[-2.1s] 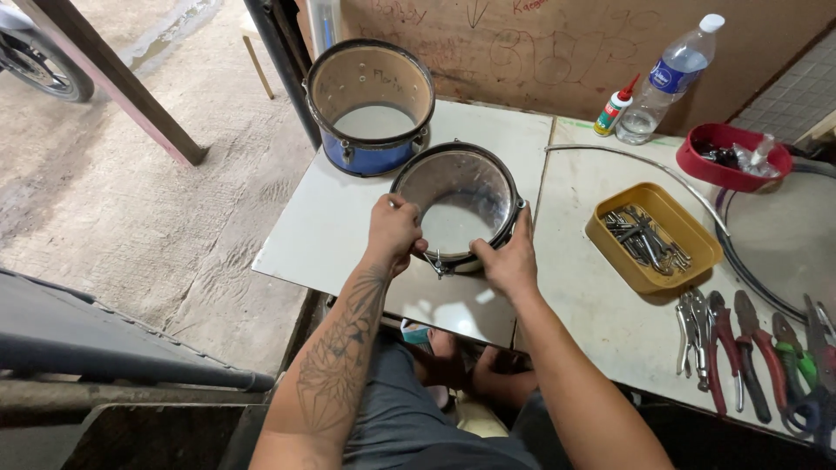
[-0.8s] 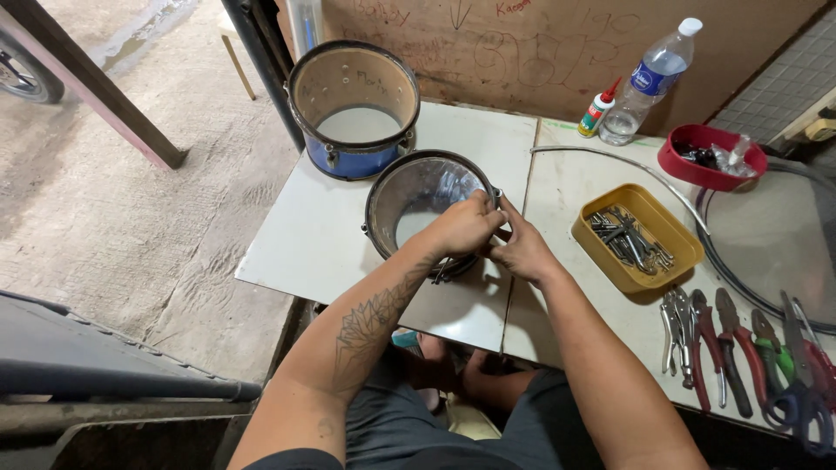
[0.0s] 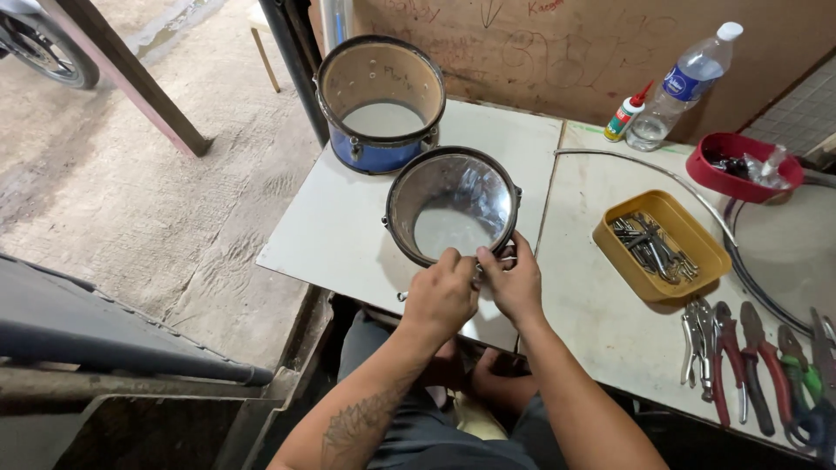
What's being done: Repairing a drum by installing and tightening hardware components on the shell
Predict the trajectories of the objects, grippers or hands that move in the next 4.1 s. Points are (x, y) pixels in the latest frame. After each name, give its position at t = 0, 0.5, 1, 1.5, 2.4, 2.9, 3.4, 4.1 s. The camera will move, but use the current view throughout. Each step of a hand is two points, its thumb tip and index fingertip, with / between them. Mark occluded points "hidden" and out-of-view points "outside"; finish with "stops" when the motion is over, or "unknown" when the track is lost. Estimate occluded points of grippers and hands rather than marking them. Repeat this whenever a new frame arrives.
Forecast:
small cream drum: (452, 209) (464, 211) (471, 214) (469, 214) (466, 222) (465, 223) (460, 225) (453, 223)
small silver wrench: (438, 285) (360, 256) (425, 279) (429, 275) (369, 271) (370, 262) (379, 261) (421, 243)
left hand: (471, 280)/(467, 270) (381, 251)/(377, 242) (436, 276)/(444, 267) (441, 277)/(443, 262) (332, 252)/(339, 263) (324, 243)/(330, 250) (363, 221)/(358, 229) (467, 211)/(442, 220)
right hand: (479, 249)/(509, 232) (521, 225)/(531, 198) (529, 211)/(538, 187) (523, 220)/(540, 202) (510, 258)/(540, 235) (509, 261)/(535, 234) (511, 256)/(527, 221) (507, 236)/(512, 201)

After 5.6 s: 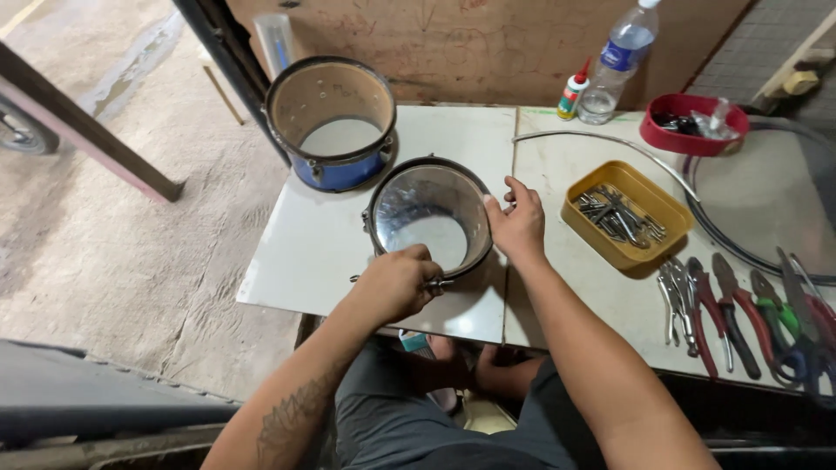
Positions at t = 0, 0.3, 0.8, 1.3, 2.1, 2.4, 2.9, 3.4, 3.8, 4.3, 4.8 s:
small cream drum: (430, 219) (433, 220) (433, 220) (433, 220) (434, 221) (455, 238) (479, 258) (473, 267) (479, 271) stops
small silver wrench: (398, 281) (463, 294) (608, 284) (608, 216) stops
left hand: (433, 294)/(435, 283) (465, 309)/(465, 290) (611, 276)/(613, 266) (597, 211)/(588, 202) (387, 233)/(374, 237) (423, 261)/(405, 268) (422, 297)/(409, 311) (445, 275)/(425, 274) (479, 287)/(467, 273) (466, 295)/(465, 275) (471, 292)/(471, 271)
right hand: (490, 201)/(508, 181) (502, 275)/(497, 261) (651, 263)/(635, 278) (673, 208)/(668, 213) (479, 249)/(481, 248) (501, 253)/(513, 247) (539, 267)/(564, 249) (533, 280)/(558, 258) (530, 288)/(557, 262) (526, 288)/(552, 262) (534, 285)/(560, 261)

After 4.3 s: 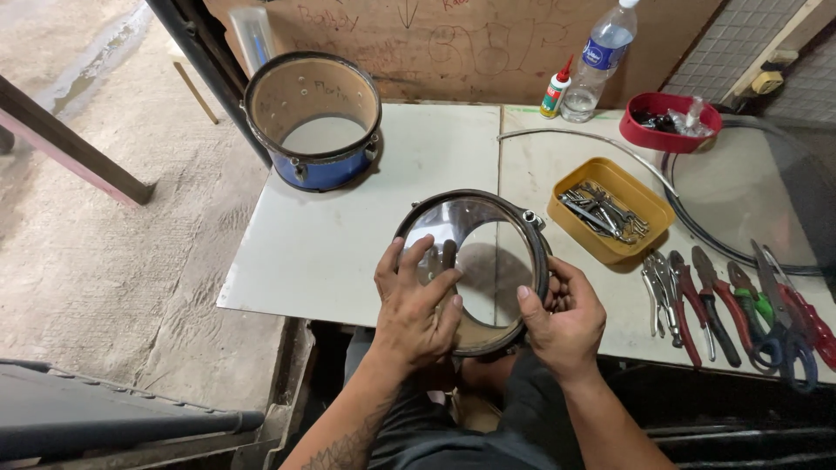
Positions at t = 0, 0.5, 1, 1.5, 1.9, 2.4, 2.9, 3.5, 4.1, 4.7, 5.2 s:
small cream drum: (472, 273) (476, 270) (491, 264) (467, 183) (448, 131) (449, 107) (451, 88) stops
blue drum: (313, 120) (313, 120) (313, 120) (313, 120) (313, 120) (325, 99) (333, 91) (350, 122) stops
yellow tray of tools: (610, 211) (610, 211) (610, 211) (610, 211) (610, 211) (610, 211) (610, 211) (610, 211) (610, 211) (609, 220) (601, 289)
left hand: (460, 295)/(458, 275) (465, 292)/(464, 271) (479, 288)/(475, 261) (407, 304)/(392, 282) (340, 236)/(307, 214) (358, 147)/(321, 137) (364, 151)/(337, 134) (411, 140)/(381, 110) (468, 153)/(475, 150) (613, 264)/(589, 248) (582, 321)/(558, 301)
right hand: (520, 287)/(544, 260) (527, 283)/(551, 258) (544, 276)/(563, 257) (520, 192)/(518, 193) (471, 159)/(477, 168) (464, 139)/(480, 149) (461, 117)/(477, 131) (458, 156)/(456, 161) (487, 214)/(488, 212) (689, 372)/(687, 363) (691, 356)/(696, 339)

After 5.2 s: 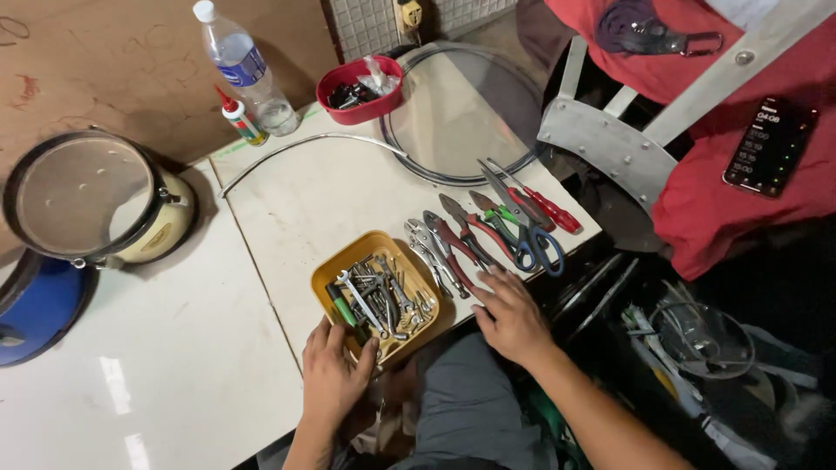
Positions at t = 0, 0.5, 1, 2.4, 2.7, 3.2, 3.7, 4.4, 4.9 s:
blue-handled scissors: (525, 225) (520, 216) (520, 221) (548, 184) (544, 184) stops
left hand: (374, 342)/(349, 335) (363, 342)/(353, 326) (364, 343)/(353, 325) (362, 343)/(351, 322) (364, 343)/(349, 321) (357, 343)/(343, 323) (370, 292)/(377, 282) (357, 275)/(350, 248) (352, 292)/(337, 265)
right hand: (474, 307)/(471, 288) (512, 252)/(531, 215) (514, 270)/(530, 239) (567, 205)/(561, 200) (569, 212)/(559, 204) (567, 215)/(559, 208) (556, 229)/(557, 212) (510, 316)/(508, 300) (456, 326)/(448, 311)

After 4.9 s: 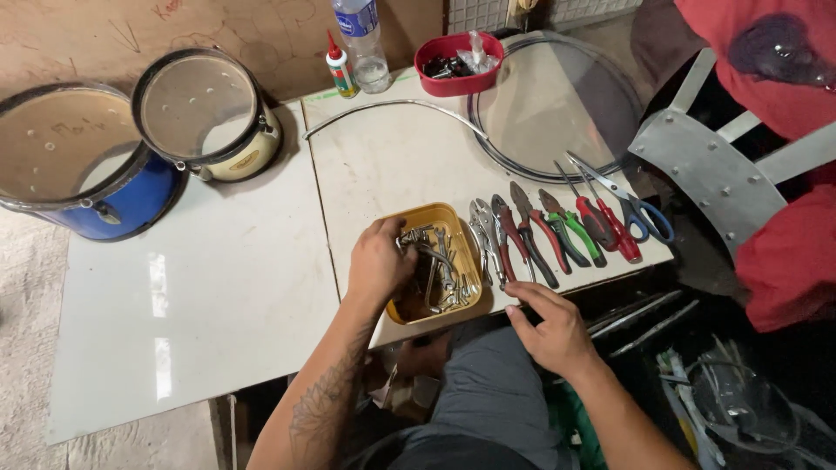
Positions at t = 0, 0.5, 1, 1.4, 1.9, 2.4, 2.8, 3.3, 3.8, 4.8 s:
small clear bag of parts: (478, 55) (478, 55) (478, 55) (477, 48) (478, 1) (406, 171) stops
red oval container: (458, 64) (458, 64) (458, 64) (458, 64) (458, 64) (458, 64) (468, 60) (400, 95) (324, 243) (316, 245)
black drum claw with tension rod: hidden hidden hidden hidden hidden hidden hidden (405, 103) (405, 103) (324, 235)
black drum lug with silver sleeve: hidden hidden hidden hidden hidden hidden hidden hidden (294, 261) (287, 244)
left hand: (411, 250)/(403, 222) (351, 254)/(342, 242) (348, 275)/(333, 258) (351, 271)/(340, 261) (349, 260)/(339, 254) (356, 267)/(340, 257) (356, 270)/(343, 261) (339, 263)/(327, 251) (285, 272)/(279, 265) (286, 261)/(273, 246)
right hand: (507, 307)/(503, 290) (500, 298)/(499, 276) (496, 153)/(499, 150) (482, 51)/(487, 44) (486, 5)/outside (393, 160)/(395, 133) (469, 82)/(477, 87) (426, 125)/(419, 130) (347, 274)/(355, 276) (319, 246)/(319, 223)

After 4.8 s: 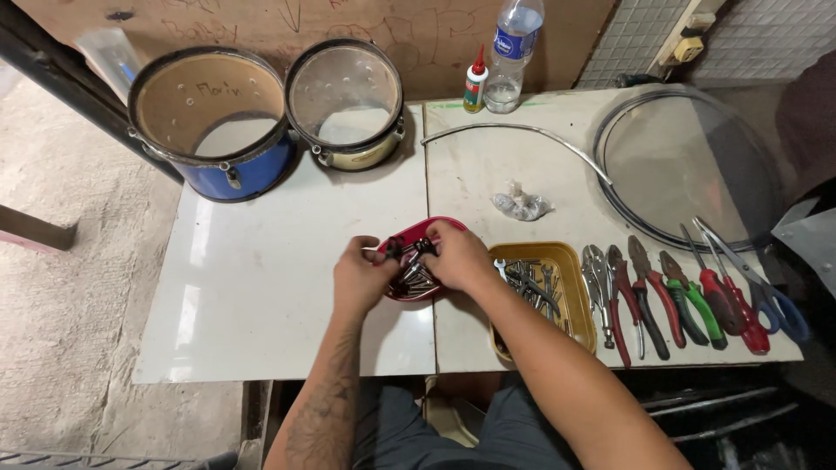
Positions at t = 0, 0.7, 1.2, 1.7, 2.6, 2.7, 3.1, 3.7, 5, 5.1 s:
black drum claw with tension rod: (426, 247) (475, 265) (475, 288) (475, 283) (470, 314) (470, 314) (467, 319) (483, 320) (483, 339) (483, 340)
black drum lug with silver sleeve: (393, 249) (404, 267) (413, 281) (407, 299) (404, 334) (403, 336) (397, 333) (417, 338) (417, 357) (415, 354)
left hand: (391, 267)/(377, 247) (418, 262)/(409, 255) (432, 289)/(431, 278) (442, 302)/(428, 290) (431, 330)/(431, 340) (429, 323)/(430, 343) (420, 323)/(421, 324) (450, 346)/(441, 325) (456, 374)/(447, 351) (453, 366)/(442, 349)
right hand: (426, 259)/(428, 235) (477, 239)/(456, 237) (467, 265)/(457, 264) (447, 303)/(457, 280) (441, 335)/(450, 311) (442, 334)/(451, 311) (439, 342)/(448, 313) (455, 344)/(464, 313) (456, 356)/(465, 336) (455, 355)/(463, 337)

